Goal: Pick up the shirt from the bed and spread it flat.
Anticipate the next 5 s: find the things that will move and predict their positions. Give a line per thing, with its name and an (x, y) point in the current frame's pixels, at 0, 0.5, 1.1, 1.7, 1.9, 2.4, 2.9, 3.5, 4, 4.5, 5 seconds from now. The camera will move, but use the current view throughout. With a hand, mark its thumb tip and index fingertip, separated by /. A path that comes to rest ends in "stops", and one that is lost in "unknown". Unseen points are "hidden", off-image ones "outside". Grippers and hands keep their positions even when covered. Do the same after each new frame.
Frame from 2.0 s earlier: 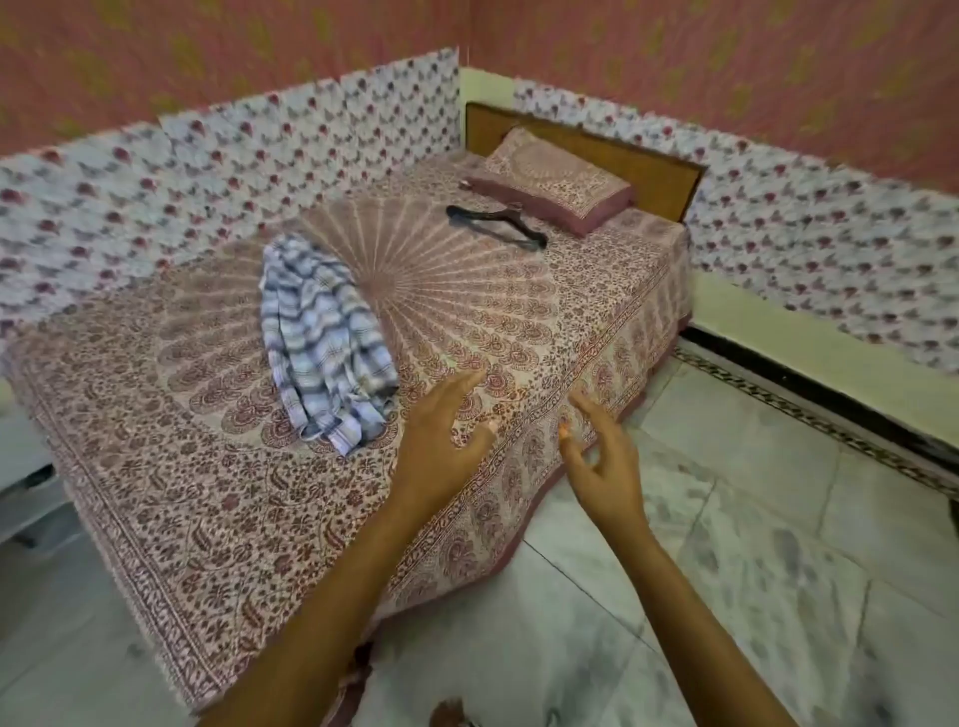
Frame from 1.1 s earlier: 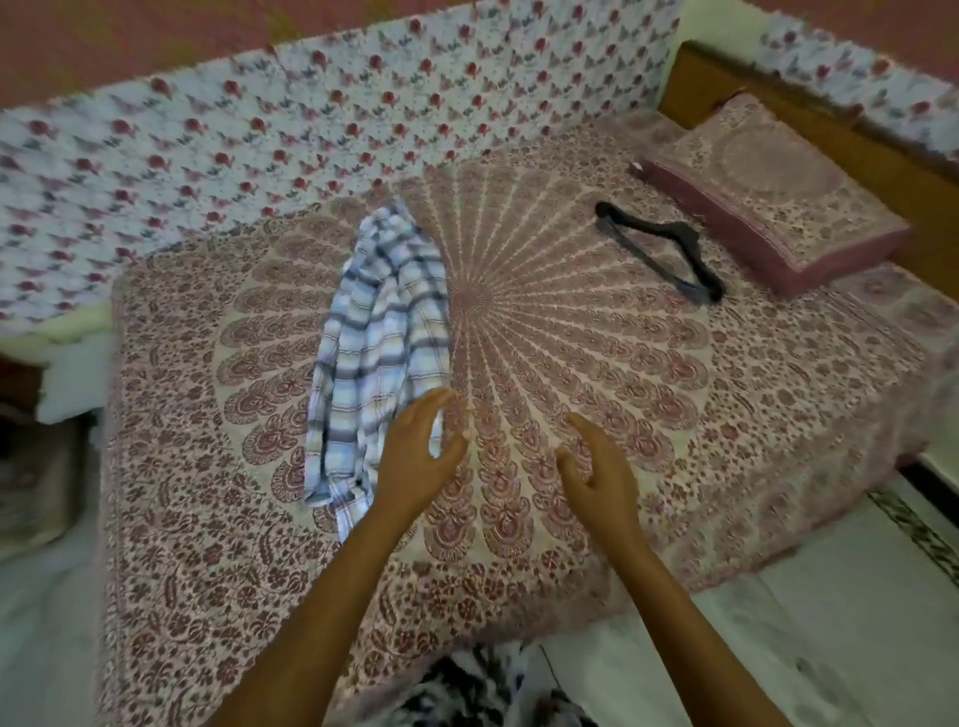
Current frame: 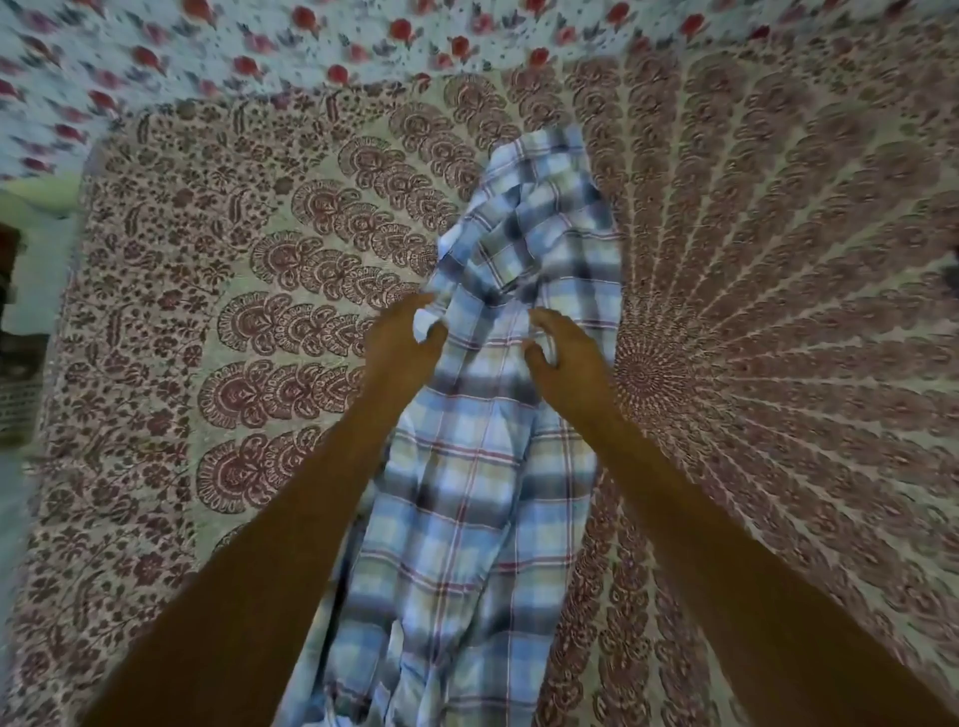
blue plaid shirt: (477, 442) (489, 413) (502, 439) (554, 581) outside hidden hidden hidden outside (685, 416) (626, 451)
left hand: (444, 321)/(431, 298) (474, 269)/(472, 261) (475, 290)/(494, 275) (506, 200)/(406, 209) (651, 293)/(582, 360) unknown
right hand: (525, 343)/(531, 315) (519, 285)/(512, 274) (582, 235)/(590, 219) unknown

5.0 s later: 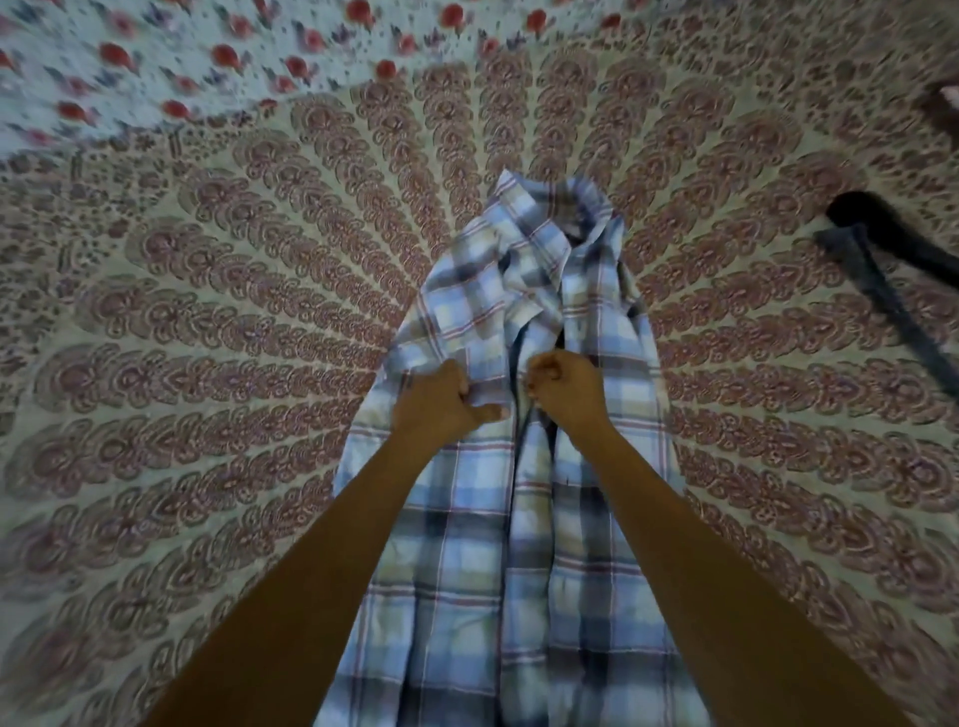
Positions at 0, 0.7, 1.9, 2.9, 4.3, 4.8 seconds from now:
blue plaid shirt: (512, 472) (516, 500) (468, 533) (276, 694) (372, 560) (376, 575)
left hand: (505, 410)/(467, 398) (303, 417)/(313, 406) (291, 554)/(258, 540) outside/(19, 717) outside outside
right hand: (536, 377)/(525, 377) (415, 468)/(420, 441) (323, 612)/(340, 600) outside (152, 683)/(147, 673) outside/(138, 700)

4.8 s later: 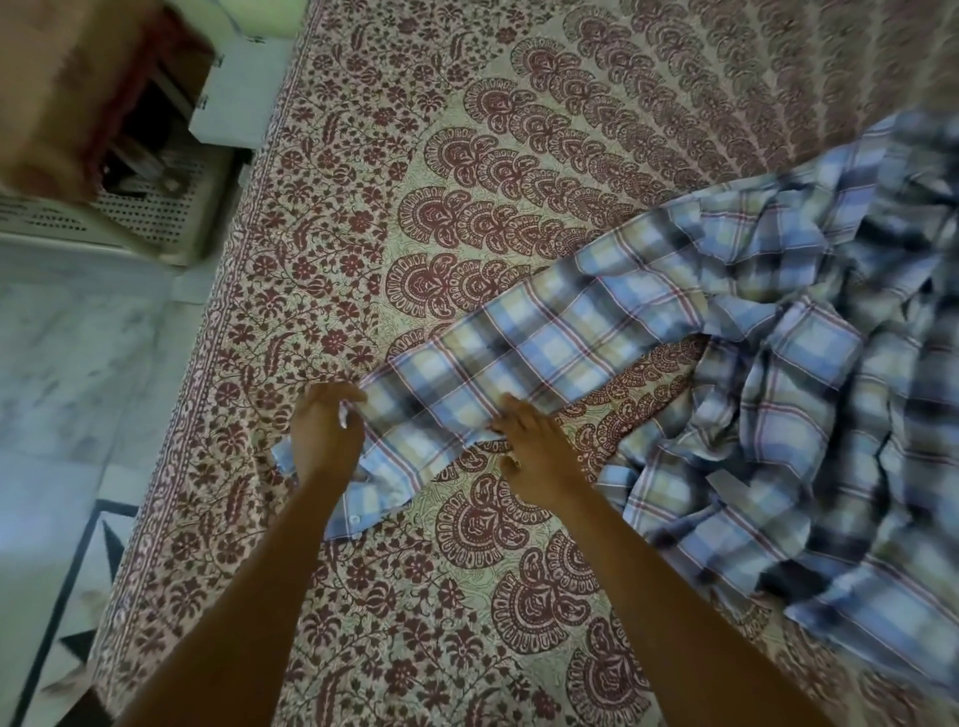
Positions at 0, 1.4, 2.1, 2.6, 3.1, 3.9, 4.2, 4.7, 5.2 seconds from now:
blue plaid shirt: (824, 375) (834, 401) (862, 431) (812, 418) (779, 427) (782, 428) (786, 431) (786, 431) (777, 450)
left hand: (347, 411)/(361, 395) (623, 501)/(616, 500) (710, 548)/(690, 537) (564, 565)/(555, 579) (537, 561)/(501, 543) (511, 551)/(495, 548) (512, 541)/(493, 513) (732, 714)/(690, 641) (691, 668)/(714, 635)
right hand: (502, 455)/(491, 415) (818, 499)/(823, 493) (723, 604)/(748, 564) unknown

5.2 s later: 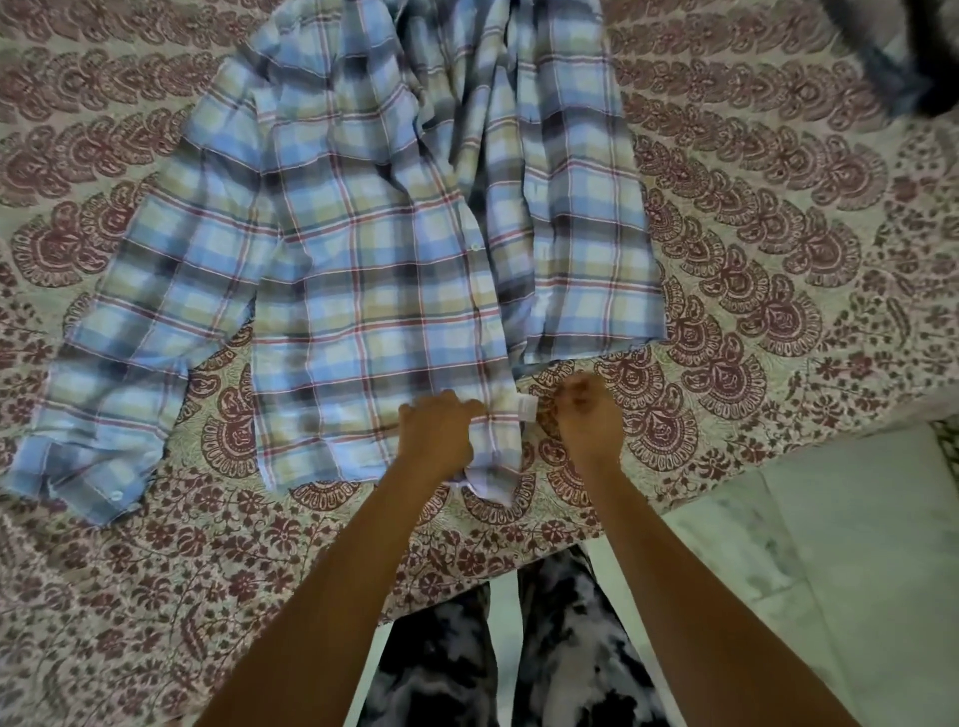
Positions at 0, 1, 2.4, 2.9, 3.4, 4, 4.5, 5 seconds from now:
blue plaid shirt: (442, 225) (434, 212) (441, 240) (423, 246) (419, 209) (441, 186) (476, 187) (479, 193)
left hand: (457, 439)/(477, 405) (477, 294)/(487, 300) (416, 347)/(405, 327) (561, 128)/(534, 103) (554, 180)/(517, 125) (725, 133)/(697, 176) outside (804, 46)/(801, 52)
right hand: (565, 395)/(560, 387) (652, 309)/(671, 292) (645, 356)/(635, 349) (628, 226)/(624, 234) (912, 2)/(919, 22) (863, 95)/(882, 127) (824, 202)/(841, 182) outside

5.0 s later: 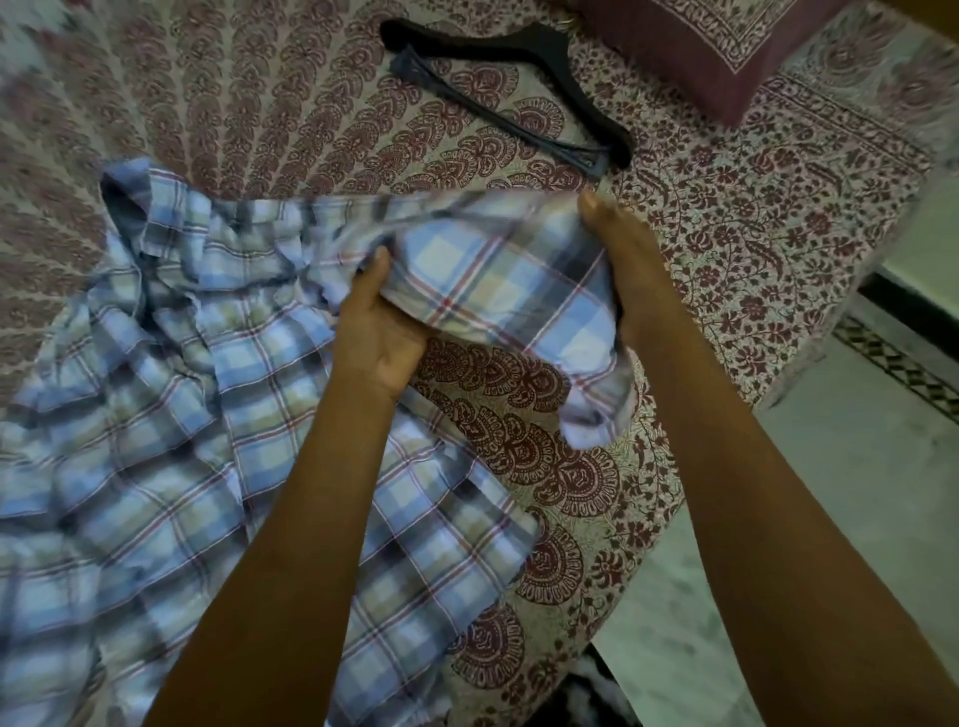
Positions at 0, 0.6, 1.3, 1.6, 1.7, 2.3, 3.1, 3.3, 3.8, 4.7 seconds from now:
blue plaid shirt: (232, 457) (229, 449) (226, 443) (226, 445) (225, 442) (227, 457) (293, 443) (293, 443) (276, 376) (294, 369)
left hand: (396, 252)/(415, 241) (484, 354)/(490, 349) (505, 382)/(503, 382) (581, 417)/(575, 422) (613, 415)/(612, 415) (607, 454)/(606, 449) (198, 342)/(202, 332) (97, 328)/(116, 311) (49, 238)/(47, 233) (71, 183)/(68, 180)
right hand: (574, 204)/(554, 223) (612, 380)/(611, 387) (657, 445)/(665, 416) (666, 404)/(663, 394) (660, 403)/(655, 393) (688, 449)/(696, 442) (361, 272)/(378, 253) (289, 231)/(295, 213) (225, 128)/(262, 146) (176, 191)/(144, 173)

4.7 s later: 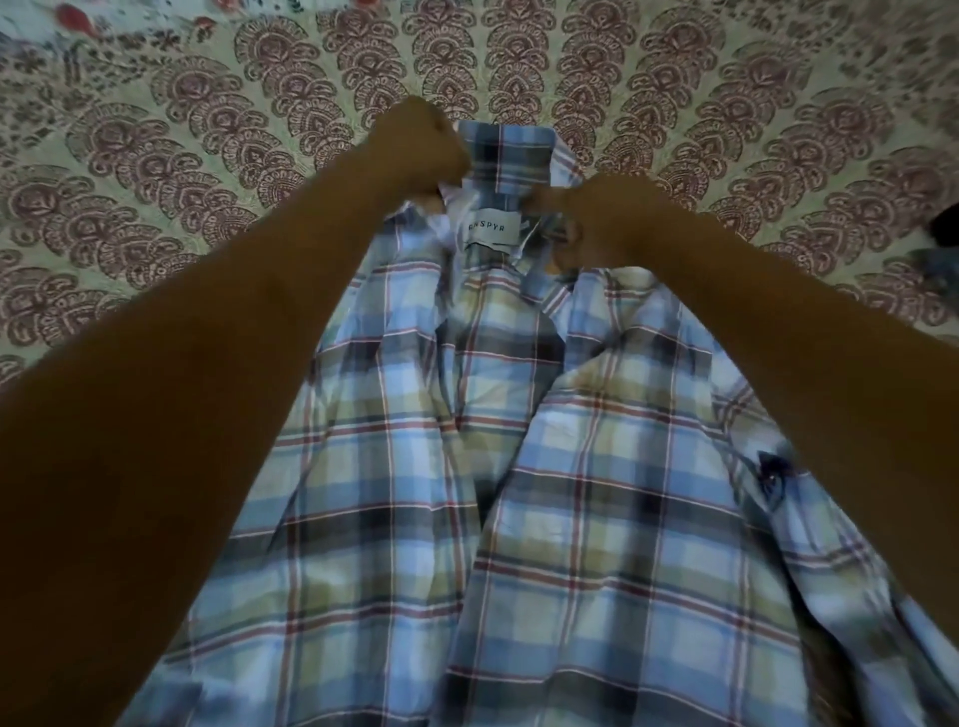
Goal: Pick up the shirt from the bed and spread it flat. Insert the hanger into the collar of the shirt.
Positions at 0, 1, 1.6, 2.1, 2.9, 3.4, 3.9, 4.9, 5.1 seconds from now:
blue plaid shirt: (502, 525) (470, 543) (457, 581) (469, 582) (466, 573) (475, 513) stops
black clothes hanger: (944, 255) (944, 255) (944, 255) (944, 255) (944, 255) (944, 255) (944, 255) outside outside
left hand: (450, 173)/(454, 171) (398, 682)/(423, 615) outside outside outside outside (824, 646)/(813, 589) outside outside
right hand: (557, 255)/(532, 205) outside/(591, 653) outside outside outside outside outside outside outside

